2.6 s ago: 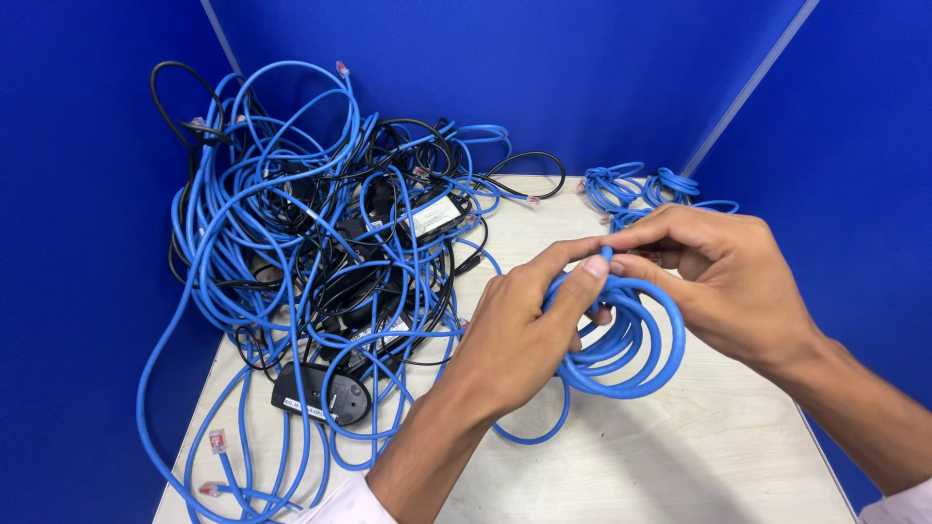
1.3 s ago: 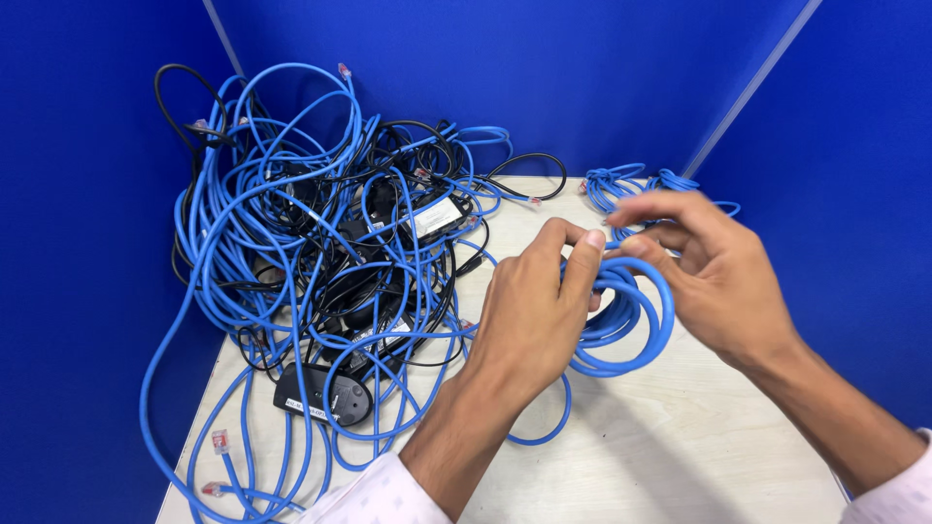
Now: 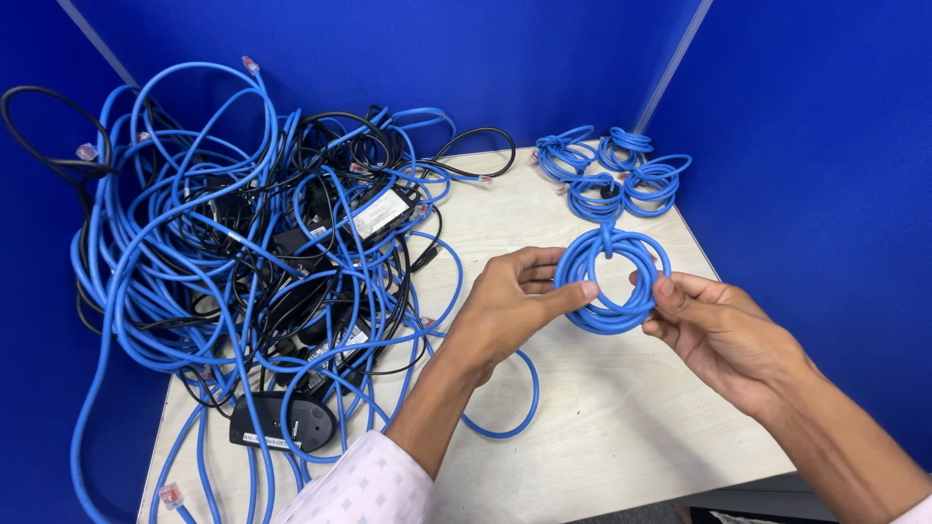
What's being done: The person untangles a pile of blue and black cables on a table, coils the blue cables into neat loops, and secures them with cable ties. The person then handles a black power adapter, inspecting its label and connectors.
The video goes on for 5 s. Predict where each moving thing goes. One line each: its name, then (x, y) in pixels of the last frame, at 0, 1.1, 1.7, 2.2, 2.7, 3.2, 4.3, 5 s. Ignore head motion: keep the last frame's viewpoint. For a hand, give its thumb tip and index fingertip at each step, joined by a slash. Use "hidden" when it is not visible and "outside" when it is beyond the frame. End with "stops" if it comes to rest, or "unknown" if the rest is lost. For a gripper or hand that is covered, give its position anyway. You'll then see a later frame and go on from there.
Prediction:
coiled blue ethernet cable: (612, 279) (591, 234) (569, 214) (585, 205) (671, 227) (684, 223) (584, 251) (584, 251)
left hand: (598, 289)/(566, 259) (580, 228)/(559, 214) (564, 208)/(539, 197) (580, 199)/(560, 192) (666, 219)/(645, 212) (678, 215)/(660, 209) (673, 209)/(640, 209) (649, 210)/(623, 212)
right hand: (653, 278)/(633, 292) (629, 235)/(611, 239) (606, 211)/(595, 211) (619, 204)/(612, 205) (702, 227)/(692, 228) (711, 226)/(705, 225) (733, 222)/(712, 233) (710, 234)/(701, 249)

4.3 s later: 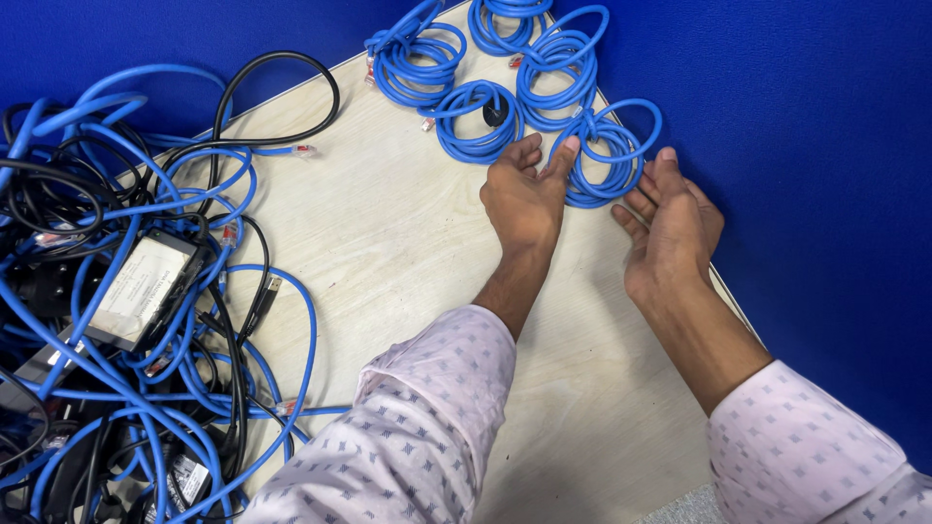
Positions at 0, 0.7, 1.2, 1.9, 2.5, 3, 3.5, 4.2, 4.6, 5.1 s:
left hand: (576, 142)/(534, 142) (536, 169)/(505, 168) (317, 428)/(310, 406) outside outside outside outside outside outside outside
right hand: (669, 150)/(641, 167) (637, 184)/(628, 205) (376, 407)/(378, 406) outside outside outside outside outside (328, 522)/(315, 517) outside

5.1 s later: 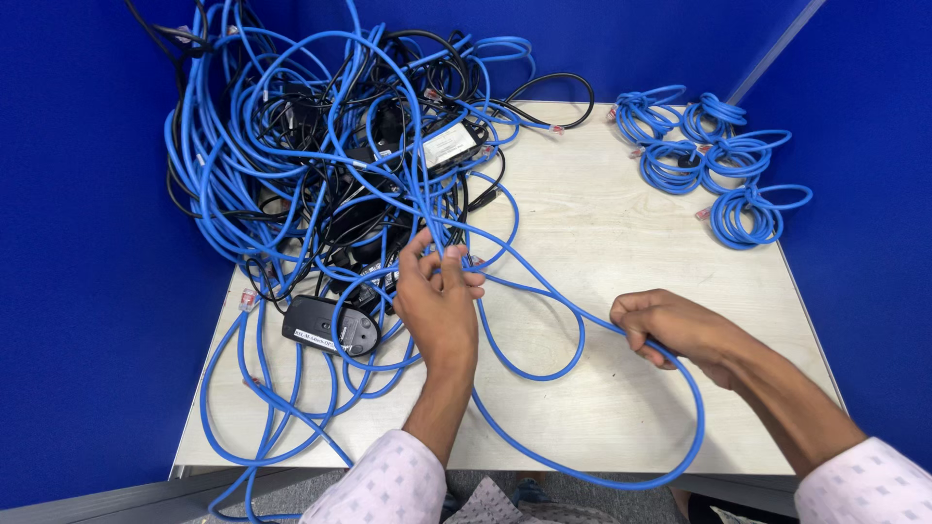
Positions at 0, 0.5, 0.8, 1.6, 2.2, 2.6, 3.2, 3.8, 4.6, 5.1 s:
long blue ethernet cable: (655, 349) (537, 290) (555, 277) (562, 207) (519, 219) (505, 263) (471, 269) (523, 147) (477, 224) (501, 171)
left hand: (452, 248)/(435, 234) (519, 302)/(516, 294) (582, 341)/(576, 323) (441, 217)/(433, 212) (531, 249)/(523, 224) (512, 285)/(508, 286) (452, 272)/(452, 256) (372, 208)/(370, 211) (466, 219)/(484, 240) (416, 249)/(444, 278)
right hand: (629, 339)/(632, 344) (559, 291)/(551, 313) (543, 261)/(521, 288) (545, 321)/(560, 330) (537, 230)/(523, 167) (530, 280)/(491, 231) (469, 303)/(460, 254) (558, 199)/(540, 220) (478, 219)/(466, 201) (530, 172)/(529, 159)

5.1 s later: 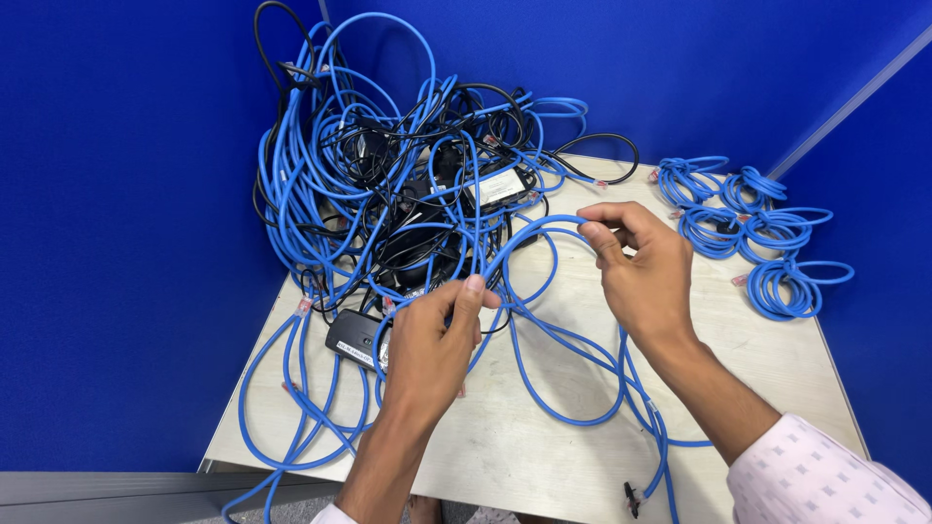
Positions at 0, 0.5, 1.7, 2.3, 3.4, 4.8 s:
long blue ethernet cable: (553, 223) (564, 210) (503, 343) (488, 374) (557, 297) (547, 284)
left hand: (474, 284)/(493, 314) (475, 305)/(464, 340) (425, 232)/(478, 246) (472, 286)/(502, 337) (483, 282)/(471, 343) (449, 274)/(448, 333)
right hand: (582, 226)/(581, 215) (604, 212)/(608, 211) (516, 356)/(512, 342) (509, 377)/(491, 375) (629, 280)/(601, 315) (609, 327)/(608, 358)

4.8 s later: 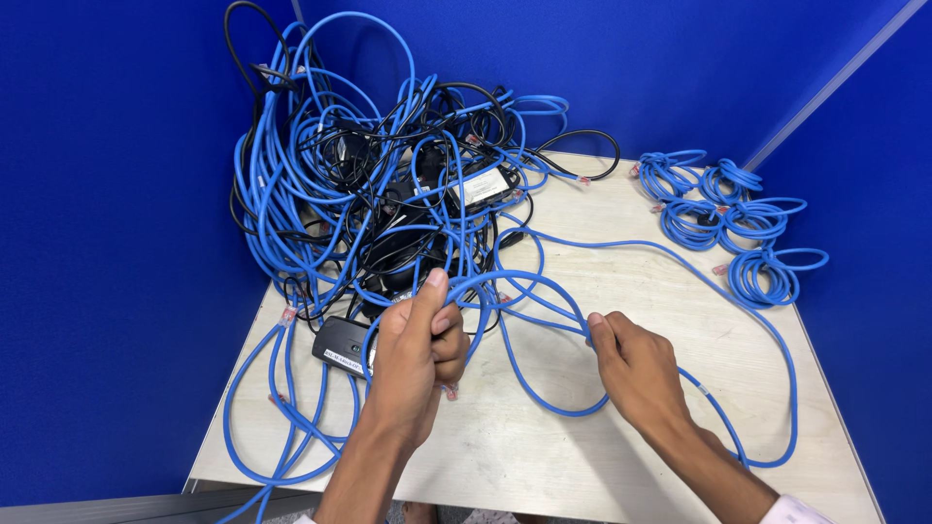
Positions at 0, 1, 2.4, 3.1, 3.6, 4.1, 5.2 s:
long blue ethernet cable: (532, 279) (459, 255) (422, 349) (445, 247) (393, 215) (399, 219) (479, 294)
left hand: (432, 273)/(433, 333) (319, 247)/(363, 286) (386, 229)/(433, 267) (380, 216)/(428, 270) (298, 194)/(359, 205) (310, 191)/(347, 225) (448, 238)/(464, 300)
right hand: (594, 319)/(594, 350) (515, 364)/(503, 352) (440, 449)/(460, 448) (527, 230)/(519, 214) (518, 346)/(524, 304) (504, 353)/(505, 334) (502, 244)/(475, 290)

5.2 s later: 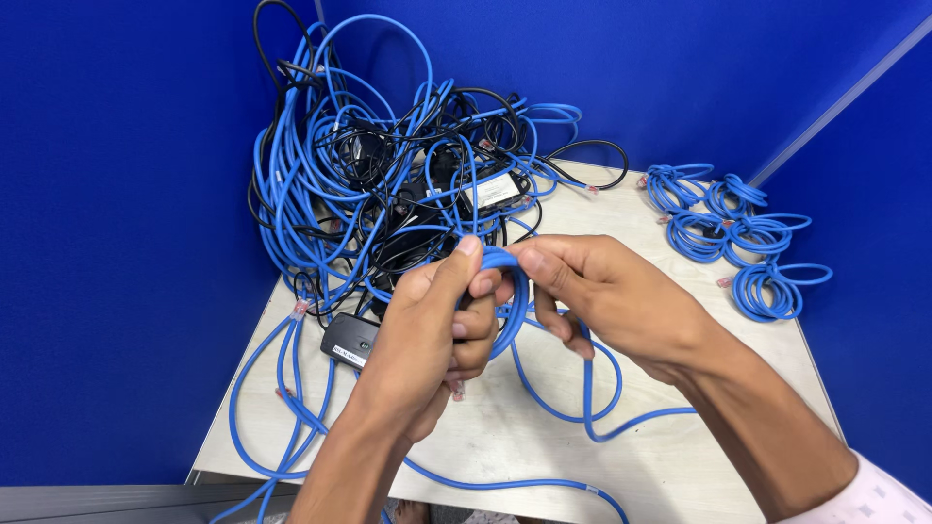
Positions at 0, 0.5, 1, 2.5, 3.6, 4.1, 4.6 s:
long blue ethernet cable: (495, 295) (519, 266) (514, 274) (503, 289) (554, 327) (516, 322) (521, 298)
left hand: (469, 239)/(481, 300) (446, 224)/(546, 234) (483, 239)/(500, 267) (486, 269)/(486, 263) (529, 338)/(501, 360) (514, 324)/(557, 322) (506, 275)/(537, 303)
right hand: (520, 248)/(489, 292) (560, 204)/(517, 236) (545, 212)/(536, 262) (529, 236)/(523, 282) (545, 257)/(541, 302) (535, 262)/(521, 289) (551, 238)/(533, 282)

